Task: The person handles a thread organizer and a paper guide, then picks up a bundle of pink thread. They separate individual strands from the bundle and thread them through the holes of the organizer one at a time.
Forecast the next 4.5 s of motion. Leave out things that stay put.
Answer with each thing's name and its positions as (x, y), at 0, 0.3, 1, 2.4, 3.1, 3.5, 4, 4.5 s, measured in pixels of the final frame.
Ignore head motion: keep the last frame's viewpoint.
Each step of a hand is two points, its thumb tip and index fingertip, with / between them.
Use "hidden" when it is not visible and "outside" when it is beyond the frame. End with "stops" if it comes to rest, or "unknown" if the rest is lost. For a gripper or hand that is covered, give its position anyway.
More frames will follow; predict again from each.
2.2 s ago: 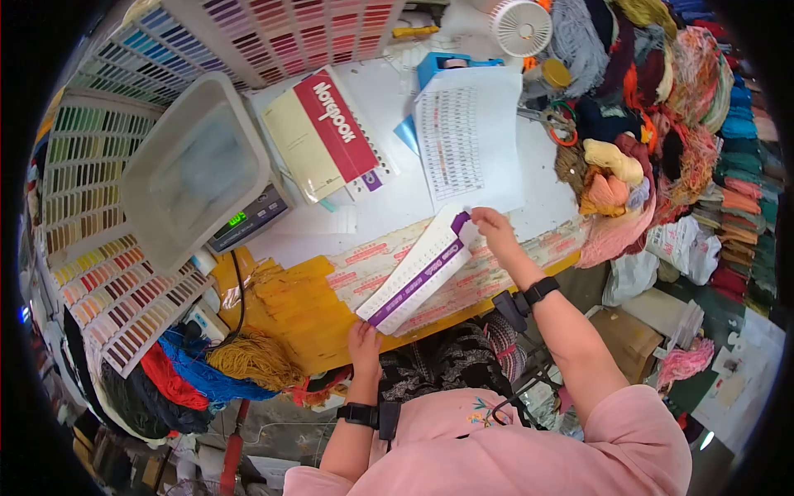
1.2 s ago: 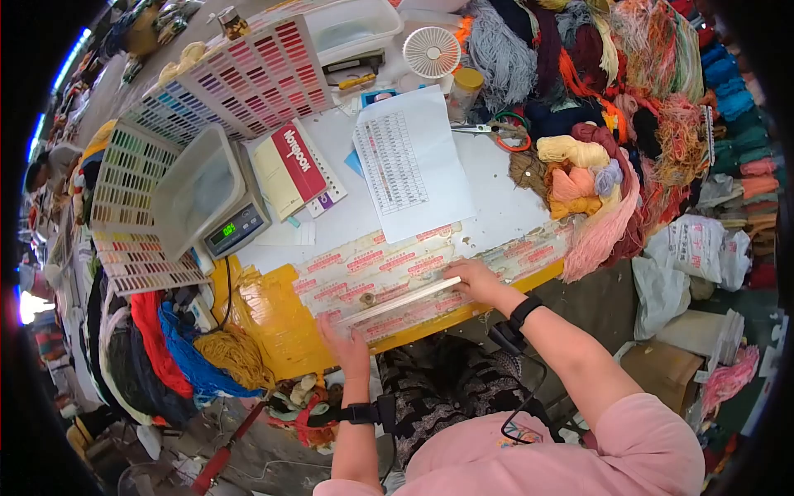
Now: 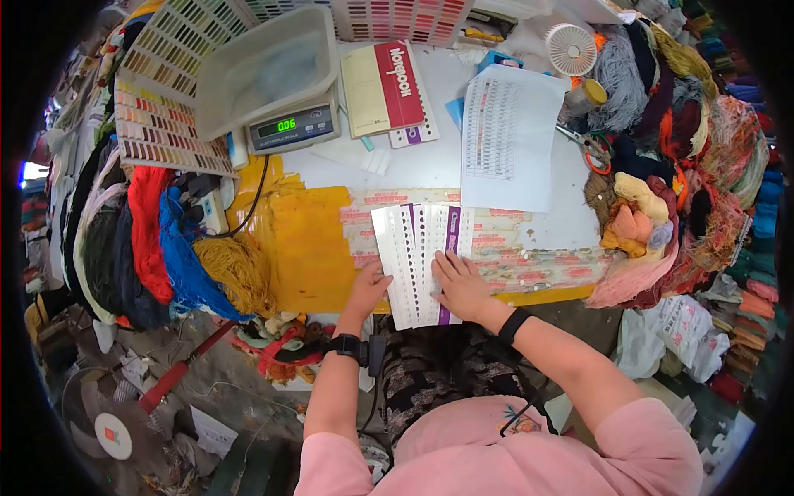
white and purple thread organizer cards: (422, 264) (421, 261) (438, 262) (461, 257) stops
pink thread bundle: (641, 272) (641, 272) (641, 272) (641, 272) (656, 279) (618, 372) (429, 475) (382, 480)
left hand: (391, 277)/(390, 264) (390, 268)/(393, 265) (391, 274)/(391, 272) (361, 394)/(361, 399) (365, 420)/(368, 421) (565, 426)/(578, 395) outside outside
right hand: (439, 292)/(436, 262) (406, 285)/(403, 252) (419, 289)/(410, 257) (529, 293)/(530, 268) (692, 272)/(689, 263) (597, 484)/(583, 481) outside outside

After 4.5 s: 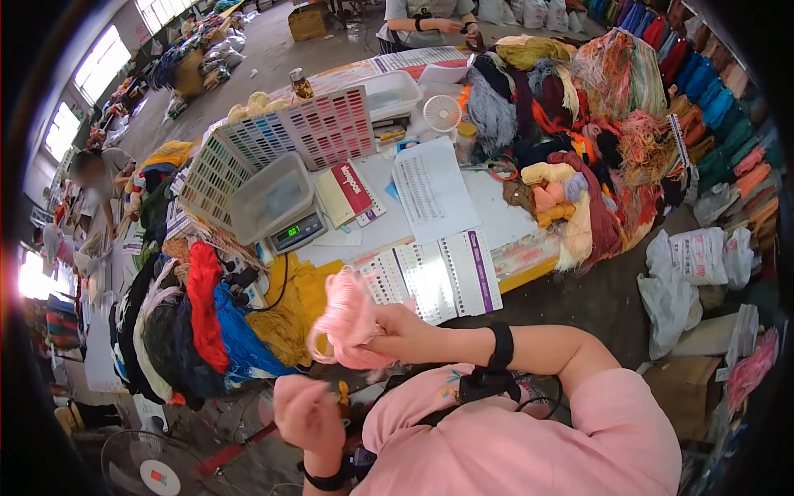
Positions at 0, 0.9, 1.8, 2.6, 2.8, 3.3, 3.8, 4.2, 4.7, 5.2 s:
pink thread bundle: (350, 320) (296, 352) (245, 355) (224, 340) (224, 338) (278, 384) (279, 381) (283, 365) (304, 315) (328, 281)
left hand: (331, 386)/(318, 376) (262, 339)/(264, 334) (215, 349)/(209, 338) (155, 319)/(174, 298) (155, 320)/(171, 296) (256, 378)/(272, 355) (276, 376)/(289, 357) (277, 358)/(296, 345) (299, 293)/(312, 283) (328, 258)/(335, 251)
right hand: (361, 348)/(354, 341) (306, 375)/(320, 361) (245, 348)/(243, 340) (273, 359)/(274, 345) (274, 359)/(280, 350) (307, 369)/(311, 368) (289, 373)/(288, 378) (297, 360)/(296, 364) (321, 292)/(317, 295) (341, 257)/(337, 258)

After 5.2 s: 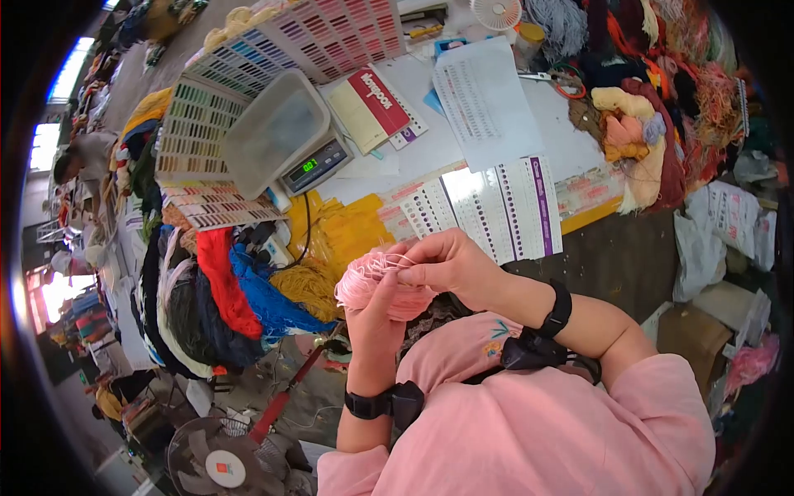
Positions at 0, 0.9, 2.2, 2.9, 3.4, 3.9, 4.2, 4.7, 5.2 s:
pink thread bundle: (378, 283) (313, 316) (374, 227) (317, 300) (313, 278) (308, 240) (336, 224) (367, 179) (394, 156)
printed paper guide: (486, 103) (486, 103) (486, 103) (486, 103) (479, 107) (473, 111) (461, 73) (448, 65) (454, 69)
left hand: (382, 271)/(387, 248) (284, 299)/(287, 298) (386, 203)/(390, 201) (246, 289)/(254, 282) unknown
right hand: (404, 274)/(397, 274) (635, 127)/(629, 126) (415, 209)/(408, 192) (409, 212)/(407, 186) unknown

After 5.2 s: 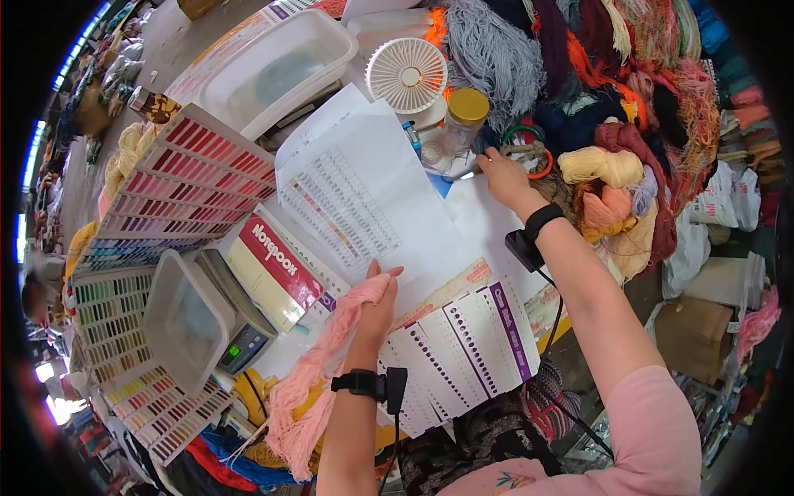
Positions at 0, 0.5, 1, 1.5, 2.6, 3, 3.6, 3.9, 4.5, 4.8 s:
pink thread bundle: (316, 366) (320, 364) (297, 441) outside outside outside outside outside (283, 450) (292, 446)
scissors with green and orange handles: (511, 156) (490, 193) stops
left hand: (392, 281)/(399, 269) (394, 263)/(399, 256) (321, 438)/(334, 422) outside outside outside outside outside (239, 494)/(235, 489) (316, 419)/(323, 413)
right hand: (496, 175)/(484, 163) (478, 219)/(472, 216) (470, 289)/(460, 264) outside outside outside outside outside (620, 241)/(622, 252) (399, 355)/(399, 352)

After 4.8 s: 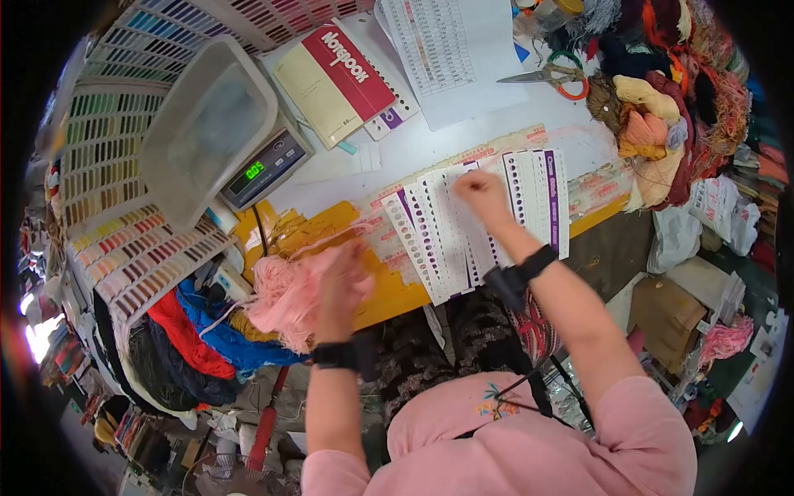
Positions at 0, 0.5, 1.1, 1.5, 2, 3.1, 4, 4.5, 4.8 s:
pink thread bundle: (308, 291) (327, 250) (332, 241) (289, 277) (307, 310) (286, 423) (292, 426) (273, 310) (311, 278)
left hand: (347, 253)/(356, 247) (404, 209)/(399, 219) (384, 212)/(394, 210) (228, 285)/(235, 267) (325, 310)/(353, 285) (325, 413)/(346, 393) (323, 410)/(343, 396) (201, 360)/(203, 356) (357, 239)/(366, 234)
right hand: (462, 184)/(461, 182) (424, 214)/(422, 192) (421, 214)/(416, 197) (410, 218)/(409, 187) (396, 273)/(398, 267) (352, 434)/(349, 435) (371, 429)/(361, 431) (702, 169)/(697, 173) (486, 176)/(487, 176)

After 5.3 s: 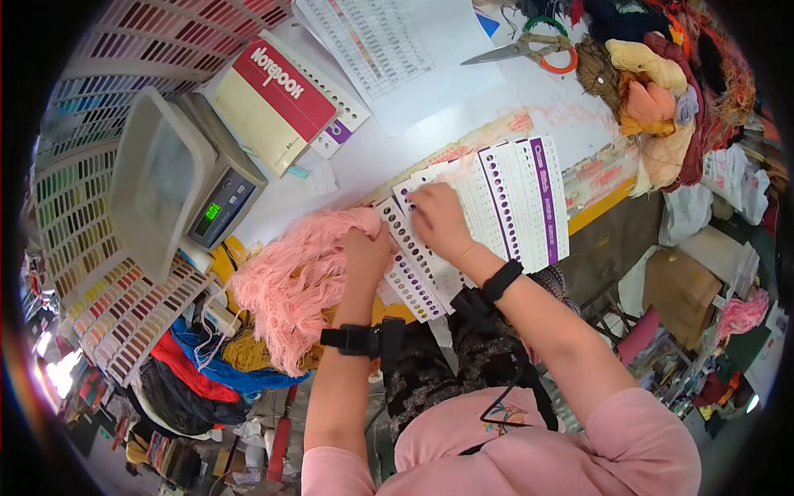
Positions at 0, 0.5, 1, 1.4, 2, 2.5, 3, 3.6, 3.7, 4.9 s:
white and purple thread organizer cards: (475, 221) (473, 219) (471, 223) (463, 240) (463, 240) (463, 240) (463, 240) (463, 240) (463, 240) (474, 219)
pink thread bundle: (304, 267) (305, 269) (255, 311) (276, 382) (268, 463) (264, 483) (262, 472) (271, 331) (268, 328) (312, 267)
left hand: (385, 221)/(387, 231) (356, 226)/(366, 230) (197, 332)/(206, 306) (285, 382)/(310, 351) (292, 466)/(315, 443) (281, 487)/(302, 463) (284, 466)/(299, 448) (239, 359)/(241, 348) (284, 310)/(290, 299) (357, 226)/(371, 227)
right hand: (413, 218)/(409, 200) (404, 227)/(395, 210) (398, 234)/(392, 194) (376, 305)/(378, 296) (327, 475)/(325, 470) outside/(295, 486) (335, 491)/(339, 493) (656, 134)/(647, 136) (524, 163)/(519, 160) (418, 219)/(408, 202)

